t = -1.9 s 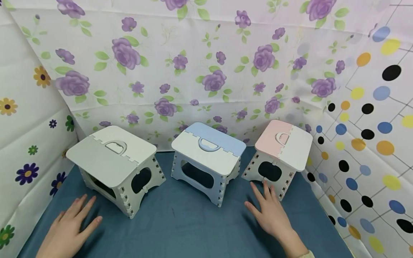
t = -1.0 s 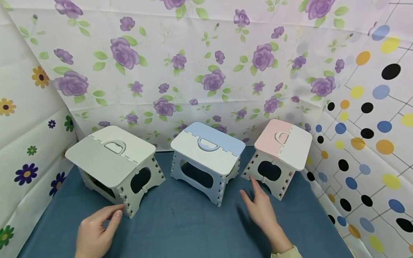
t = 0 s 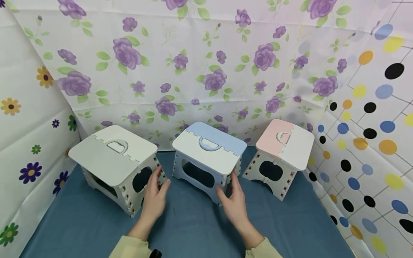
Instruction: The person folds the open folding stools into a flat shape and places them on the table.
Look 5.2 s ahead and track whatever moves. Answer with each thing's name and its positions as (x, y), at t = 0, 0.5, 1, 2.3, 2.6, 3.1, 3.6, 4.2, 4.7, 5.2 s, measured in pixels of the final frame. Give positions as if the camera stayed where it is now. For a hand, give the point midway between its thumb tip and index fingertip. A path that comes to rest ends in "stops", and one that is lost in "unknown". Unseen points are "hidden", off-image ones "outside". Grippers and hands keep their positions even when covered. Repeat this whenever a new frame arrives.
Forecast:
left hand: (163, 171) (169, 161) (173, 160) (174, 161) (173, 163) (171, 169) (173, 176) (177, 181) (179, 184) (179, 186)
right hand: (223, 175) (219, 178) (219, 179) (219, 180) (219, 180) (221, 180) (225, 182) (229, 181) (230, 185) (227, 189)

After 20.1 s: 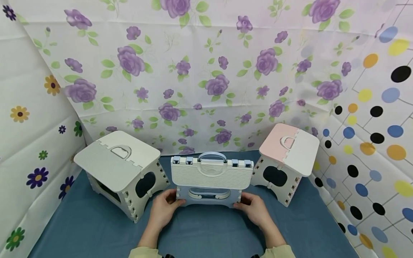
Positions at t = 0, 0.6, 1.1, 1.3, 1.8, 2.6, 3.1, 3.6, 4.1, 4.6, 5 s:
left hand: (181, 193) (182, 194) (182, 195) (182, 195) (181, 195) (181, 194) (183, 199) (183, 201) (178, 197) (138, 204) (71, 182)
right hand: (230, 197) (231, 196) (233, 194) (233, 194) (234, 194) (234, 193) (232, 198) (232, 200) (232, 200) (237, 192) (238, 190)

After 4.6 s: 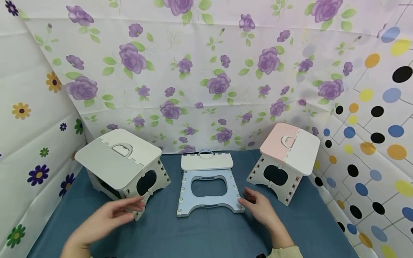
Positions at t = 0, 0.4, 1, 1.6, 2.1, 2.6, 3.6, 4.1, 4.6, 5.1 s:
grey-green and white folding stool: (123, 171) (123, 171) (123, 171) (120, 174) (118, 177) (117, 180) stops
left hand: (139, 202) (72, 179) (84, 167) (87, 175) (89, 185) (88, 193) (97, 200) (98, 202) stops
right hand: (238, 191) (238, 189) (238, 189) (234, 187) (224, 185) (203, 189) (163, 200) (155, 201) stops

